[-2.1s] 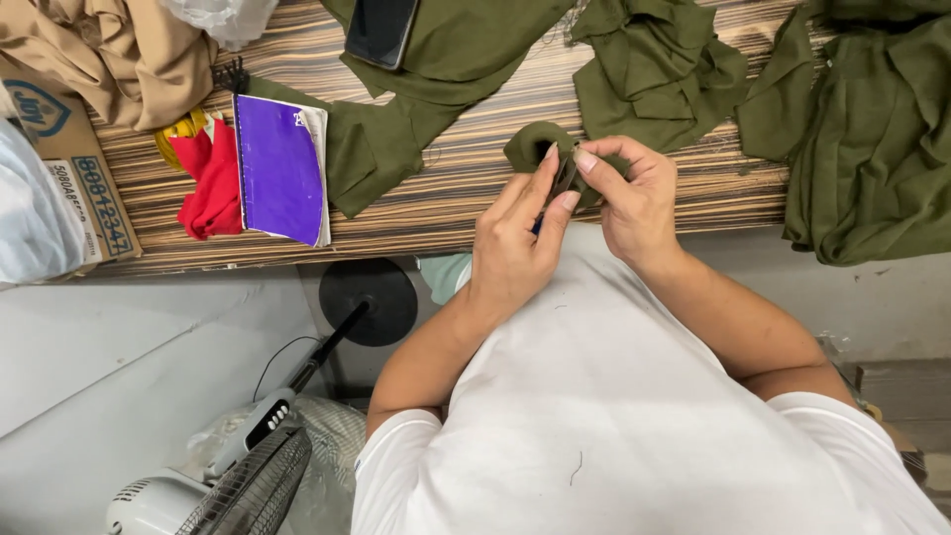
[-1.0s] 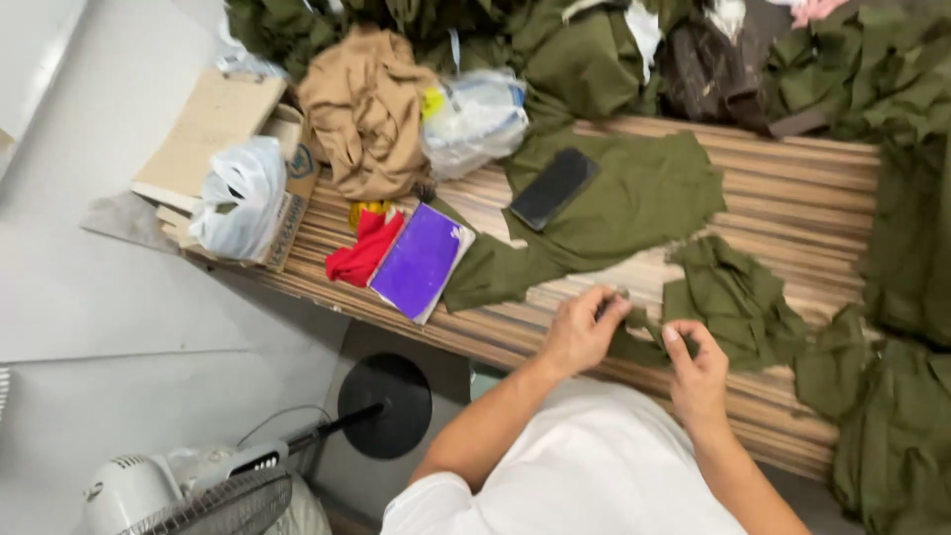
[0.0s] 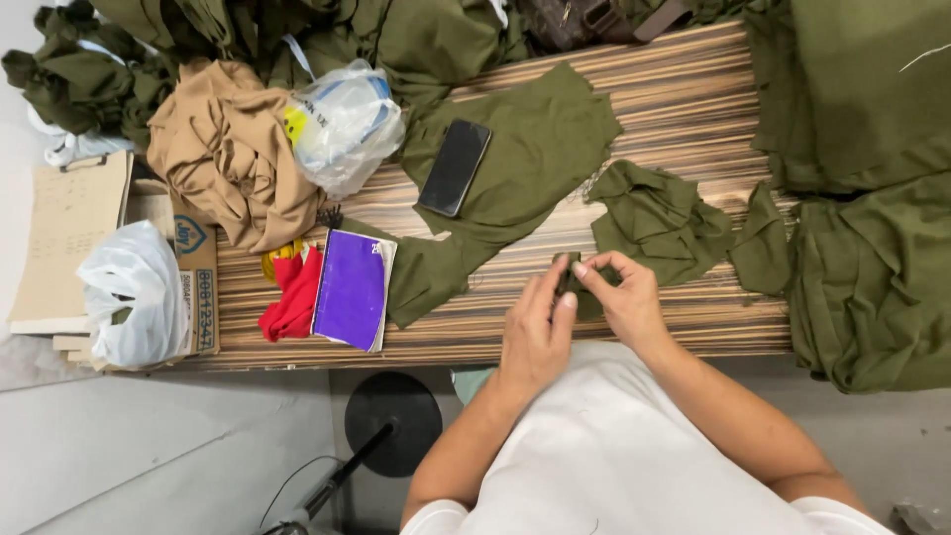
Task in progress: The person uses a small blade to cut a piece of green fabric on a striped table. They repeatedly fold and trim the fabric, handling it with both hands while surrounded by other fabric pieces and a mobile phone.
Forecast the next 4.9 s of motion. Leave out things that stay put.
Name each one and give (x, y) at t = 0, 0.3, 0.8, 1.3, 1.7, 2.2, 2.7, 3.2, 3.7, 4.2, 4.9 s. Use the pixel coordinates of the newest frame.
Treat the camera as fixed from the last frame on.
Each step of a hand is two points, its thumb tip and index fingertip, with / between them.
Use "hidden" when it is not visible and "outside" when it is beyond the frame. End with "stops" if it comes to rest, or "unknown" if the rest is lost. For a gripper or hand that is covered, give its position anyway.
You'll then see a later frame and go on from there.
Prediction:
blue-handled thread snips: hidden hidden (575, 305) (571, 305) (572, 306) (568, 308) (567, 301) (530, 283) (542, 280) (567, 324) (562, 324)
curved green fabric piece: (580, 285) (579, 273) (584, 282) (587, 284) (586, 284) (584, 288) (583, 286) (583, 285) (587, 285) (598, 279) (597, 283)
left hand: (569, 294)/(566, 255) (587, 300)/(576, 260) (589, 309)/(578, 271) (583, 306)/(576, 271) (586, 309)/(577, 275) (580, 306)/(573, 276) (574, 302)/(572, 279) (555, 277)/(562, 262) (565, 276)/(562, 278) (583, 322)/(581, 285) (576, 323)/(576, 287)
right hand: (578, 269)/(581, 269) (595, 260)/(594, 260) (601, 268)/(598, 274) (601, 270)/(594, 276) (601, 275)/(599, 283) (596, 280)/(594, 291) (593, 286)/(589, 294) (587, 289)/(587, 299) (584, 296)/(583, 296) (591, 299)/(592, 294) (595, 302)/(589, 296)

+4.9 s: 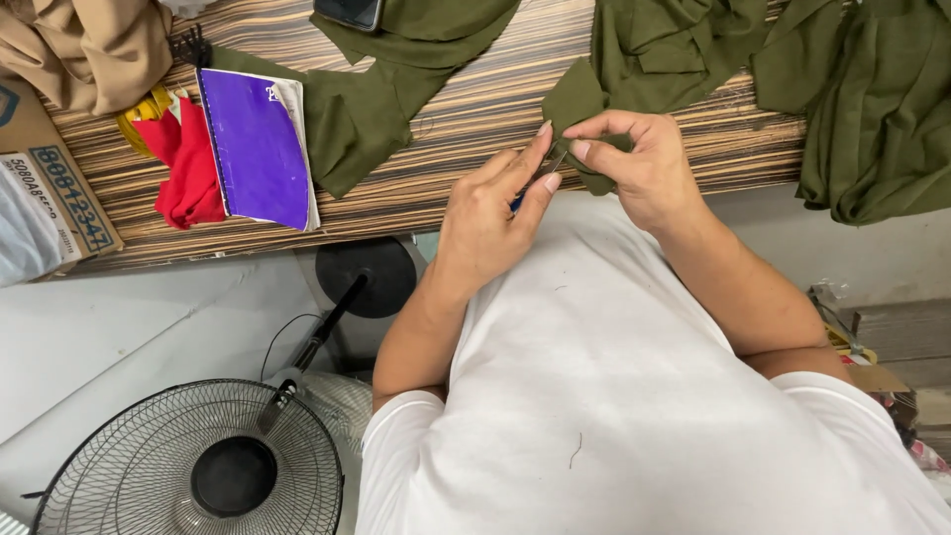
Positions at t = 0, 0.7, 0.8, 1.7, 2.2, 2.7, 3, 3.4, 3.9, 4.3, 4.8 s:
blue-handled thread snips: (532, 183) (534, 178) (534, 179) (481, 143) (503, 122) (540, 185) (540, 183) (539, 180) (540, 162) (489, 115) (466, 99)
curved green fabric piece: (580, 119) (581, 123) (581, 124) (569, 130) (568, 129) (580, 128) (584, 129) (577, 129) (575, 126) (560, 133) (530, 121)
left hand: (551, 179)/(551, 129) (551, 177)/(554, 127) (554, 175)/(553, 126) (512, 130)/(525, 108) (536, 108)/(524, 133) (559, 175)/(555, 129) (562, 177)/(562, 131) (558, 173)/(559, 132) (552, 164)/(558, 131) (523, 102)/(522, 107) (486, 88)/(491, 87)
right hand: (575, 146)/(568, 136) (575, 150)/(568, 136) (574, 150)/(569, 137) (567, 150)/(561, 143) (578, 142)/(569, 135) (570, 144)/(574, 138) (571, 145)/(573, 132) (573, 149)/(570, 137) (568, 155)/(567, 144) (577, 148)/(573, 143) (586, 116)/(576, 113)

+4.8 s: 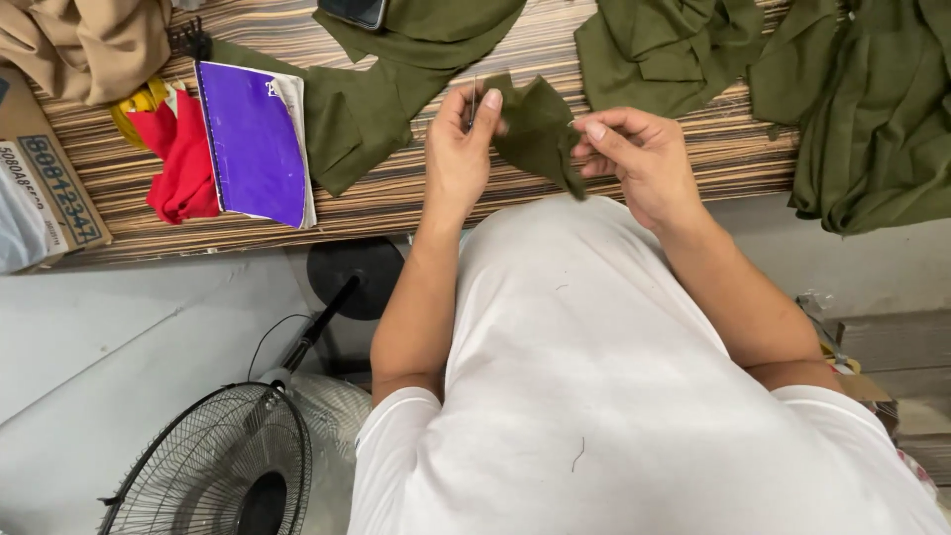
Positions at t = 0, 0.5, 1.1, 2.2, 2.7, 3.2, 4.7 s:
blue-handled thread snips: (473, 107) (448, 114) (456, 99) (453, 95) (454, 78) (440, 111) (457, 119)
curved green fabric piece: (535, 131) (519, 103) (521, 106) (515, 107) (494, 65) (472, 80) (485, 78)
left hand: (493, 97)/(497, 97) (455, 104)/(465, 108) (477, 111)/(468, 96) (491, 99)/(472, 96) (487, 75)/(474, 67) (462, 113)/(453, 114) (484, 121)/(466, 111)
right hand: (590, 128)/(580, 125) (589, 104)/(590, 110) (525, 27)/(533, 25) (577, 13)/(584, 11) (494, 137)/(503, 98) (487, 106)/(500, 101) (553, 32)/(555, 37)

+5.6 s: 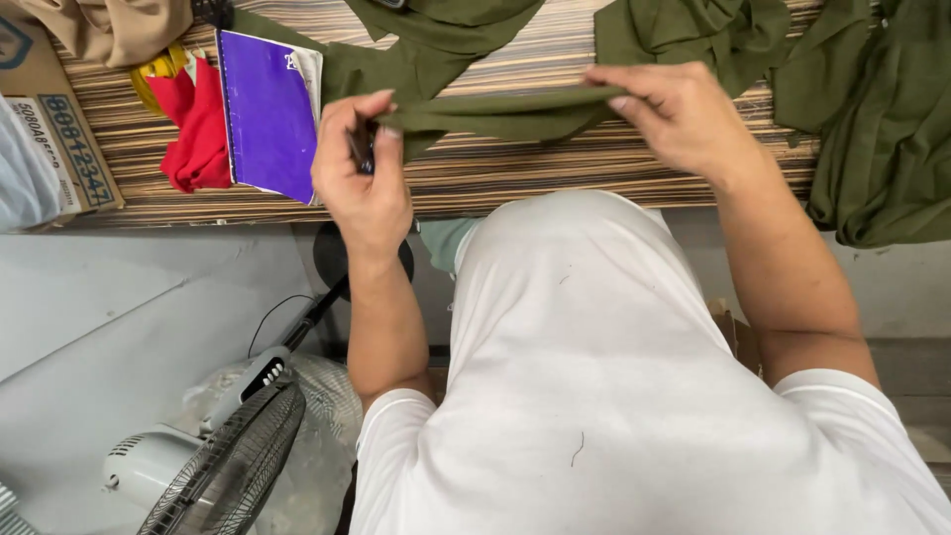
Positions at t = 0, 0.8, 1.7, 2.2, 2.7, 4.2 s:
blue-handled thread snips: (361, 144) (421, 164) (417, 174) stops
curved green fabric piece: (502, 114) (550, 105) (562, 107) (576, 97) (553, 101) (598, 57)
left hand: (382, 122)/(387, 101) (428, 173)/(415, 154) (500, 147)/(493, 121) (500, 141)/(480, 109) (451, 129)/(444, 136) (442, 93)/(432, 90)
right hand: (617, 99)/(588, 74) (659, 72)/(680, 52) (598, 160)/(610, 158) (678, 30)/outside (672, 57)/(687, 41) (751, 36)/(731, 24)

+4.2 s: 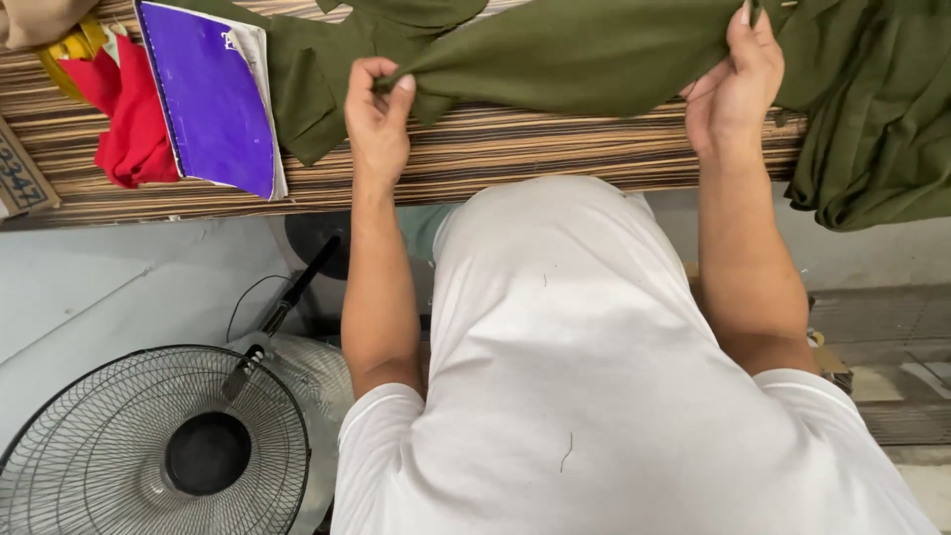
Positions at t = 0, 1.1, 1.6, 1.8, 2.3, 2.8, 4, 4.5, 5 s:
blue-handled thread snips: (386, 165) (386, 165) (386, 165) (386, 165) (386, 165) (386, 165) (386, 165) (396, 161) (406, 158)
curved green fabric piece: (580, 56) outside outside stops
angular green fabric scrap: (312, 89) (312, 89) (312, 89) (312, 89) (337, 64) (318, 96) (297, 83) (391, 89) (391, 89)
left hand: (407, 78)/(396, 74) outside outside (280, 74)/(273, 59) (276, 140)/(287, 128) (282, 142)/(257, 137) (286, 140)/(270, 131) (392, 93)/(380, 70) (391, 175)/(389, 154)
right hand: (744, 9)/outside outside outside unknown

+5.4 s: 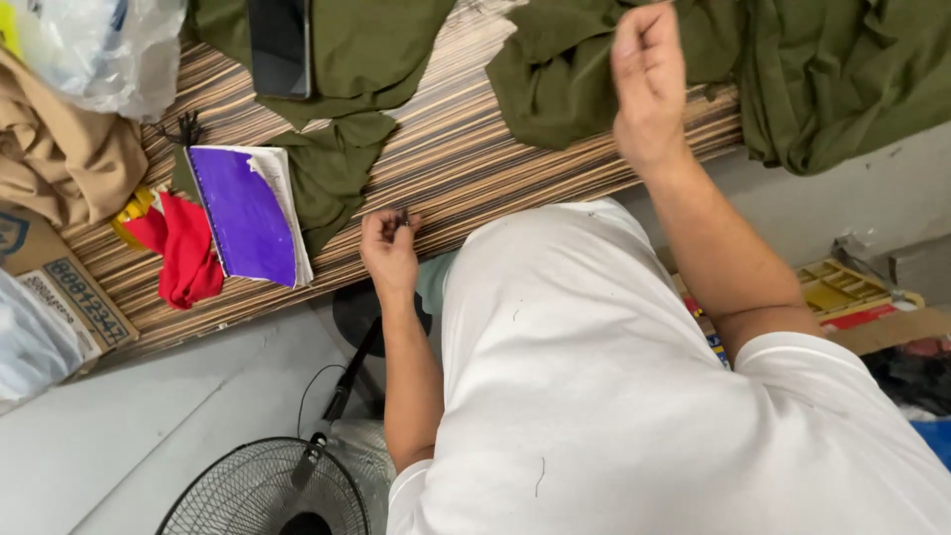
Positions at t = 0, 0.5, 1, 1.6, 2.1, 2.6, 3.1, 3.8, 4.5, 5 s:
blue-handled thread snips: (397, 223) (467, 167) (435, 137) (421, 157) (355, 151) (422, 147) (449, 186) (467, 254) (460, 181) (449, 183)
small green fabric piece: (594, 74) (579, 182) (523, 116) (511, 124) (524, 153) (551, 150) (572, 165) (465, 164) (531, 188) (521, 171)
left hand: (404, 226)/(399, 221) (503, 169)/(500, 154) (457, 134)/(450, 130) (453, 149)/(450, 161) (374, 132)/(379, 145) (458, 138)/(452, 148) (490, 180)/(492, 179) (489, 203)/(477, 192) (492, 170)/(490, 168) (494, 170)/(466, 170)
right hand: (615, 40)/(615, 49) (608, 109)/(604, 125) (542, 111)/(546, 99) (519, 107)/(524, 113) (534, 115)/(538, 128) (560, 113)/(563, 127) (569, 119)/(562, 131) (512, 205)/(504, 184) (543, 140)/(534, 149) (519, 162)/(519, 141)

